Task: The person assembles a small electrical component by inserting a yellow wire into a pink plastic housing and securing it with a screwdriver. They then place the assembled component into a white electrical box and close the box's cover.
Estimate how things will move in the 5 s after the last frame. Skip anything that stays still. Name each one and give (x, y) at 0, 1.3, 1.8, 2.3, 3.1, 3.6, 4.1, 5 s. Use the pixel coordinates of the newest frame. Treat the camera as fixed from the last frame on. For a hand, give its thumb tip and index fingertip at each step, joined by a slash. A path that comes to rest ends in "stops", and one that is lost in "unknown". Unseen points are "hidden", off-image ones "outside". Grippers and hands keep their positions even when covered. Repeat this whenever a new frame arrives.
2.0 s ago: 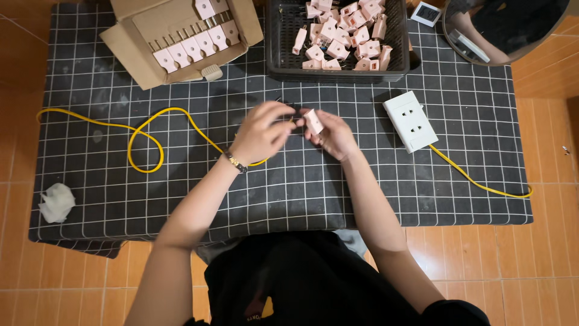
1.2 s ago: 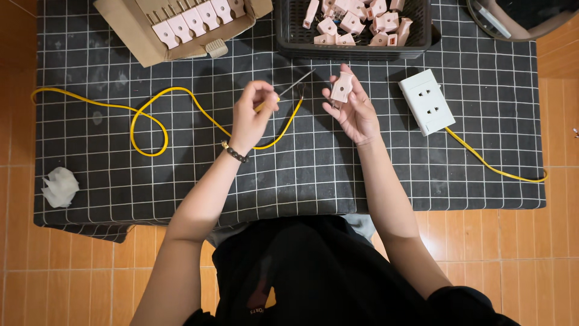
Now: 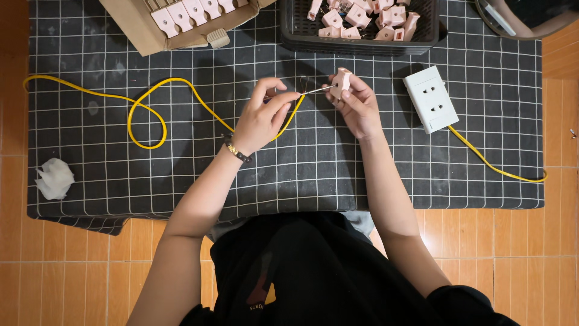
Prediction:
yellow and blue screwdriver: (291, 97) (284, 94) (285, 94) (285, 97) (285, 95) (284, 95) (285, 99) (280, 93)
pink plug housing half: (339, 84) (332, 85) (335, 84) (334, 83) (333, 84) (331, 85) stops
pink plug housing half: hidden (337, 85) (340, 84) (339, 83) (339, 84) (338, 85) (337, 84) (360, 84)
left hand: (287, 101)/(295, 96) (281, 98)/(282, 76) (275, 89)/(284, 83) (276, 88)/(285, 85) (282, 100)/(285, 74) (275, 88)/(285, 84) (276, 83)/(286, 93) (279, 86)/(279, 87)
right hand: (343, 91)/(341, 69) (327, 99)/(335, 75) (329, 97)/(338, 72) (327, 96)/(336, 72) (326, 96)/(335, 70) (325, 98)/(333, 71) (324, 96)/(333, 69) (356, 73)/(360, 68)

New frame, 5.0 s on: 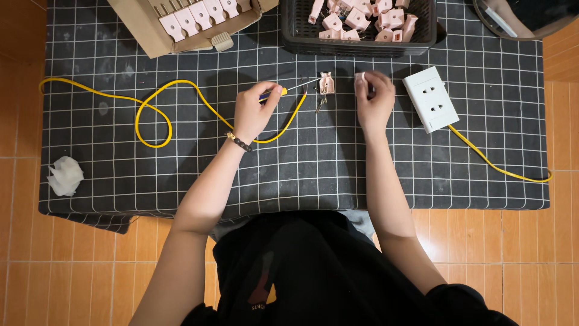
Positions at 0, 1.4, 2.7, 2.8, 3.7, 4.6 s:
metal plug pin: (325, 100) (343, 94) (339, 92) (339, 91) (332, 94) (333, 94)
left hand: (281, 84)/(282, 86) (288, 99)/(289, 89) (289, 102)/(292, 92) (288, 101)/(291, 92) (277, 90)/(286, 95) (280, 88)/(282, 109)
right hand: (357, 72)/(361, 67) (344, 81)/(343, 83) (345, 86)/(340, 79) (344, 86)/(339, 79) (335, 89)/(332, 84) (334, 87)/(332, 82)

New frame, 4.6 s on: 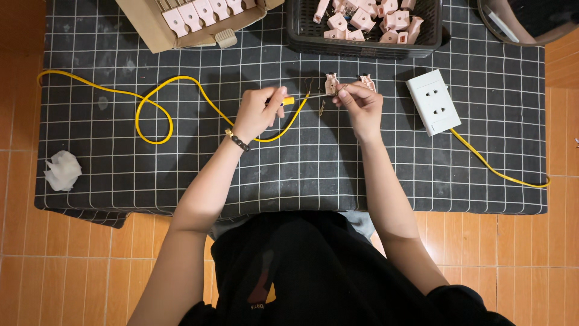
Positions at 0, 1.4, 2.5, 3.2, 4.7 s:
yellow and blue screwdriver: (289, 101) (271, 81) (271, 81) (271, 81) (288, 94)
metal plug pin: (337, 95) (331, 94) (327, 90) (327, 86) (336, 93)
left hand: (284, 88)/(285, 109) (311, 114)/(325, 104) (309, 107)/(321, 95) (292, 89)/(301, 72) (287, 96)/(292, 90)
right hand: (338, 88)/(336, 82) (339, 84)/(337, 80) (329, 76)/(324, 74) (329, 75)/(329, 71) (338, 82)/(335, 78)

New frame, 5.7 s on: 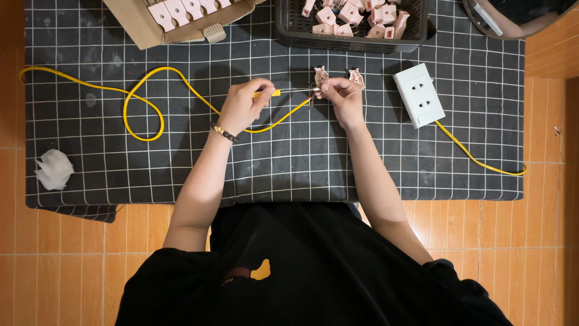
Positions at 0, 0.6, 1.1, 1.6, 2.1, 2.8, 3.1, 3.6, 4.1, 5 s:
yellow and blue screwdriver: (275, 92) (276, 94) (278, 91) (281, 93) (289, 103) (285, 100) (284, 103) (291, 94) (286, 90) (285, 85)
metal plug pin: (318, 91) (319, 90) (318, 91) (321, 90) (331, 82) (308, 61) stops
metal plug pin: (311, 102) (311, 102) (311, 102) (311, 102) (311, 102) (313, 98) (314, 97) (335, 88) (330, 86) (324, 86)
left hand: (275, 86)/(276, 85) (272, 85)/(272, 68) (275, 92)/(283, 85) (280, 88)/(291, 74) (295, 105)/(294, 98) (286, 102)/(287, 94) (286, 106)/(287, 97) (293, 96)/(297, 87) (285, 90)/(291, 83) (280, 86)/(288, 80)
right hand: (319, 79)/(319, 77) (318, 80)/(319, 78) (316, 80)/(316, 78) (320, 76)/(321, 74) (333, 68)/(334, 67) (312, 107)/(309, 101) (314, 95)/(314, 92) (342, 76)/(337, 68) (336, 74)/(333, 70) (332, 77)/(330, 72)

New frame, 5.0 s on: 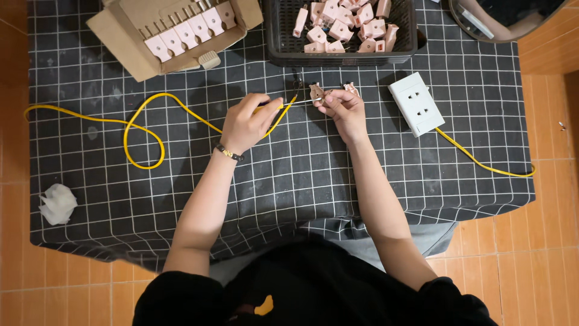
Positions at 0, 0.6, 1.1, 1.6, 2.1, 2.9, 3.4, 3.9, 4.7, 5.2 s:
left hand: (275, 107)/(282, 101) (275, 106)/(279, 98) (271, 104)/(275, 97) (272, 106)/(278, 101) (272, 107)/(277, 101) (270, 107)/(275, 103) (270, 109)/(275, 103) (269, 108)/(274, 102) (267, 108)/(271, 109) (272, 112)/(276, 91)
right hand: (327, 94)/(324, 89) (329, 91)/(327, 89) (325, 90)/(324, 87) (322, 94)/(321, 91) stops

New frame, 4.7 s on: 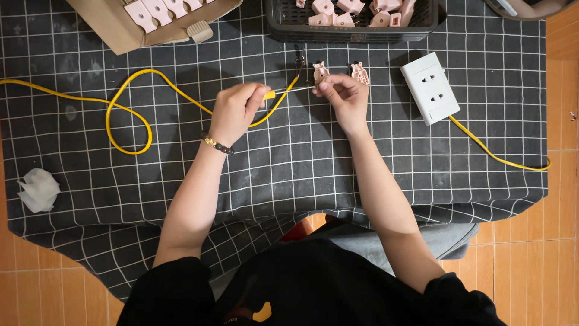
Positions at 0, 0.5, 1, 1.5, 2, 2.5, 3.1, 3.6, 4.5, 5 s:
yellow and blue screwdriver: (270, 94) (272, 90) (275, 92) (272, 92) (255, 80) (246, 83) stops
metal plug pin: (318, 89) (322, 87) (325, 86) (322, 89) (320, 90) (325, 89) (336, 63) (319, 71) stops
yellow electrical wire: (148, 71) (148, 71) (148, 71) (148, 71) (148, 71) (144, 74) (146, 87) (137, 70) (139, 69) (143, 71)
left hand: (265, 89)/(269, 91) (270, 94)/(275, 70) (273, 95)/(279, 86) (275, 97)/(277, 82) (260, 81)/(259, 72) (291, 103)/(300, 90) (312, 93)/(327, 76) (301, 90)/(314, 86) (301, 91)/(313, 89) (301, 91)/(313, 80)
right hand: (320, 82)/(320, 79) (324, 79)/(324, 76) (326, 77)/(326, 74) (324, 79)/(325, 76) (319, 82)/(321, 77) (324, 77)/(325, 71) (337, 58)/(337, 53) (326, 61)/(324, 59) (320, 65)/(318, 60) (324, 59)/(319, 54)

